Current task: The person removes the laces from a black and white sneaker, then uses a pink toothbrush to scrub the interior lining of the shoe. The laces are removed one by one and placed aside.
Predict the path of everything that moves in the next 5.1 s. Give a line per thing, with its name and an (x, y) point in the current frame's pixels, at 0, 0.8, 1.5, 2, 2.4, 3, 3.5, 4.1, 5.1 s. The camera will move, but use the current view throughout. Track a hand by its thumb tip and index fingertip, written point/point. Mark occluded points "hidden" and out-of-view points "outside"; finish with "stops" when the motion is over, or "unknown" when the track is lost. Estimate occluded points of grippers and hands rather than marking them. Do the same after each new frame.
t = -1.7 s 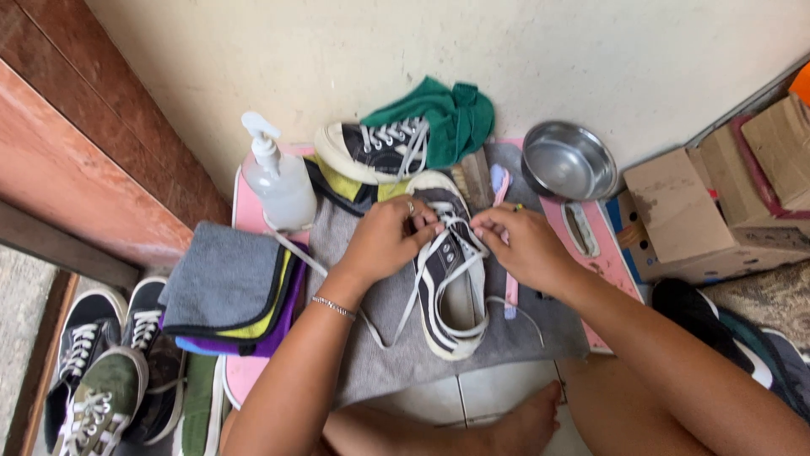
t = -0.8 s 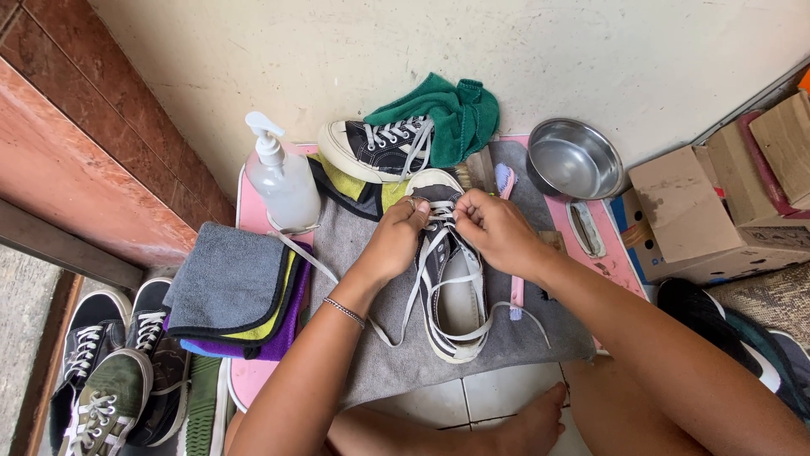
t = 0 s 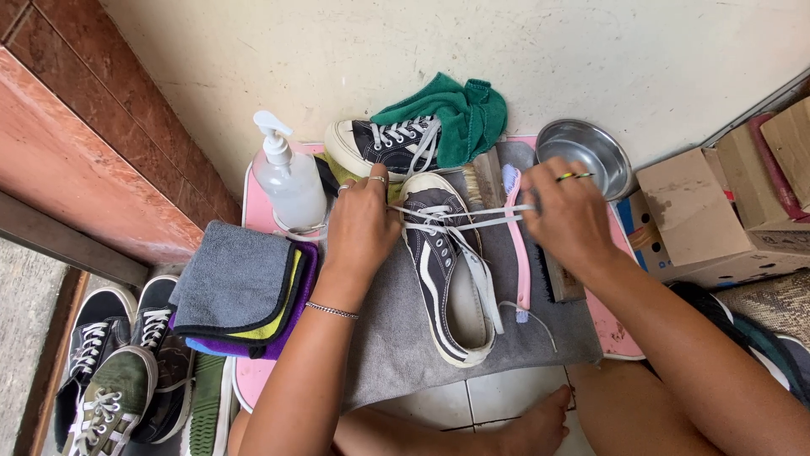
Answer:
left hand: (395, 208)/(383, 191) (373, 185)/(356, 182) (340, 153)/(332, 184) (325, 166)/(323, 182) (355, 286)/(399, 262) (437, 217)/(433, 214) (438, 218)/(437, 220) (443, 213)/(435, 219) (398, 202)/(410, 204)
right hand: (535, 196)/(530, 188) (589, 177)/(629, 218) (648, 171)/(680, 208) (623, 170)/(629, 193) (621, 211)/(650, 191) (486, 227)/(478, 220) (462, 219)/(462, 221) (460, 217)/(458, 226) (545, 215)/(558, 221)

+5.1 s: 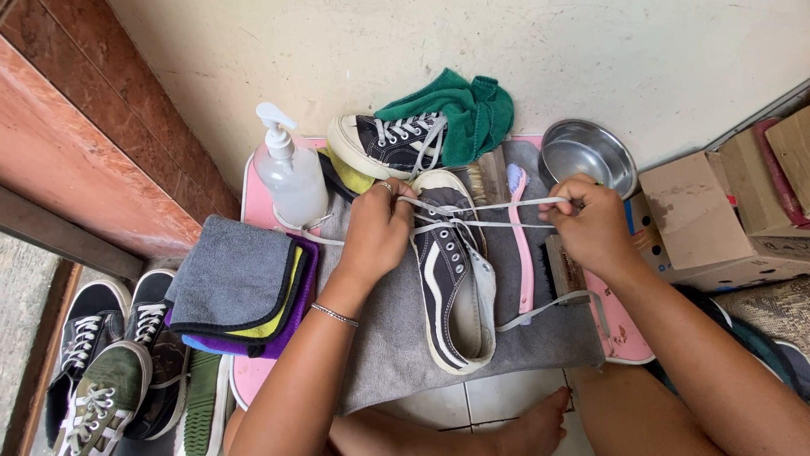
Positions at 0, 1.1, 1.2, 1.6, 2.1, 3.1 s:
left hand: (402, 200)/(414, 203) (384, 167)/(361, 188) (370, 155)/(355, 182) (326, 147)/(326, 179) (303, 148)/(336, 187) (357, 299)/(409, 271)
right hand: (550, 216)/(564, 223) (632, 157)/(669, 211) (644, 151)/(662, 194) (719, 156)/(729, 175) (734, 137)/(713, 171) (545, 329)/(558, 329)

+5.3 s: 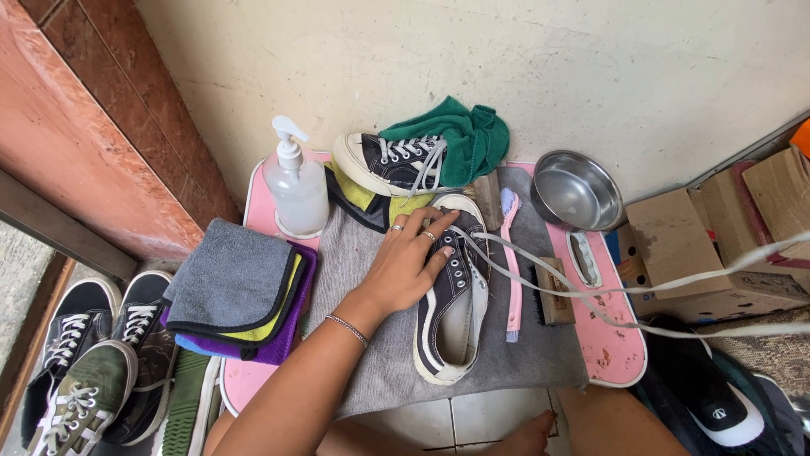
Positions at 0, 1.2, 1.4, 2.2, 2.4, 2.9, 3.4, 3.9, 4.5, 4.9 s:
white shoelace: hidden (509, 327) (510, 325) (512, 324) (516, 326) (506, 103) (424, 131) (430, 128) stops
wooden brush with black bristles: (552, 291) (552, 291) (552, 291) (552, 291) (552, 291) (552, 291) (552, 291) (519, 281) (577, 275) (577, 275)
left hand: (443, 253)/(455, 217) (487, 274)/(480, 270) (476, 264)/(470, 258) (451, 240)/(453, 237) (445, 236)/(448, 234) (433, 237)/(437, 236) (436, 244)/(429, 233) (465, 310)/(472, 242) (427, 270)/(439, 248) (437, 291)/(439, 285)

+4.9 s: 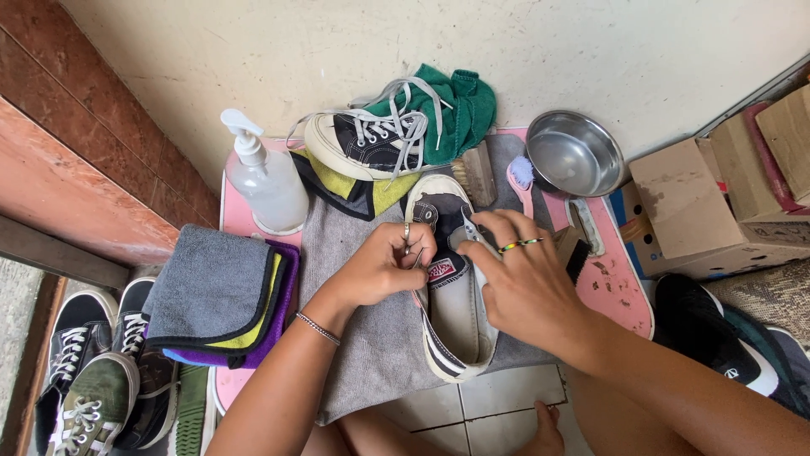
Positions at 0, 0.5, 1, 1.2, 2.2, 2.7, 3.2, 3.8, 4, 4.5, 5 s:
black and white sneaker with side stripe: (451, 279) (453, 282) (443, 288) (440, 283) (463, 285) (460, 295) (461, 292) (464, 294) (464, 294) (462, 294) (450, 287)
wooden brush with black bristles: (572, 253) (572, 253) (572, 253) (572, 253) (572, 253) (572, 253) (572, 253) (572, 253) (572, 253) (572, 253) (556, 260)
left hand: (426, 281)/(427, 274) (424, 270)/(417, 272) (427, 233)/(427, 212) (414, 211)/(409, 219) (437, 231)/(402, 168) (424, 258)/(429, 208) (426, 232)/(420, 214) (415, 207)/(417, 231) (417, 207)/(417, 217) (429, 228)/(431, 199) (407, 206)/(416, 175)
right hand: (494, 286)/(467, 255) (488, 214)/(489, 212) (457, 223)/(462, 210) (446, 275)/(465, 203) (447, 235)/(456, 216) (460, 221)/(460, 212) (459, 215)/(458, 193) (463, 202)/(453, 213) (465, 224)/(467, 206) (481, 256)/(464, 211) (546, 249)/(557, 237)

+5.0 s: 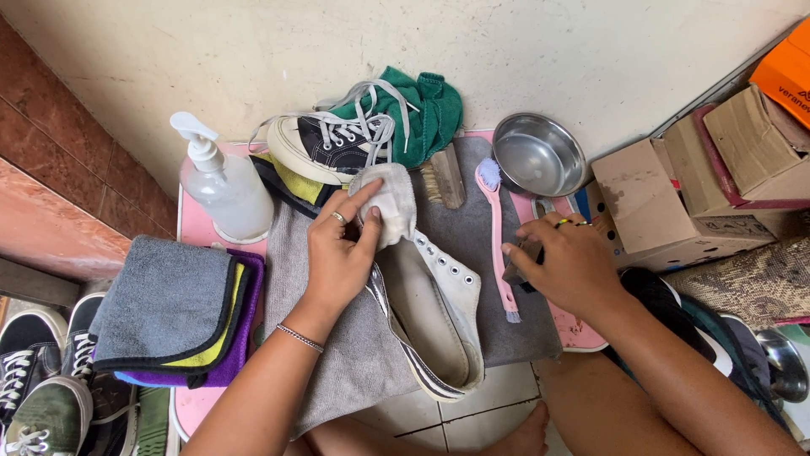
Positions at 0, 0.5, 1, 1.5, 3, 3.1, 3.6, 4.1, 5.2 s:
pink toothbrush: (497, 241) (510, 233) (519, 205) (543, 192) (487, 229) (478, 246) (482, 256) (482, 256) (474, 248)
wooden brush with black bristles: (521, 260) (528, 260) (533, 260) (539, 260) hidden hidden (538, 265) (543, 225) (526, 235)
left hand: (372, 211)/(380, 178) (384, 224)/(392, 193) (384, 225)/(392, 200) (383, 227)/(392, 202) (385, 224)/(394, 200) (384, 224)/(394, 200) (385, 224)/(394, 197) (385, 225)/(394, 198) (386, 230)/(385, 185)
right hand: (512, 249)/(522, 237) (502, 255)/(513, 254) (521, 228)/(524, 222) (545, 218)/(546, 218) (499, 251)/(505, 207) (497, 257)/(498, 217) (535, 304)/(529, 248) (542, 272)/(549, 224) (491, 296)/(491, 275)

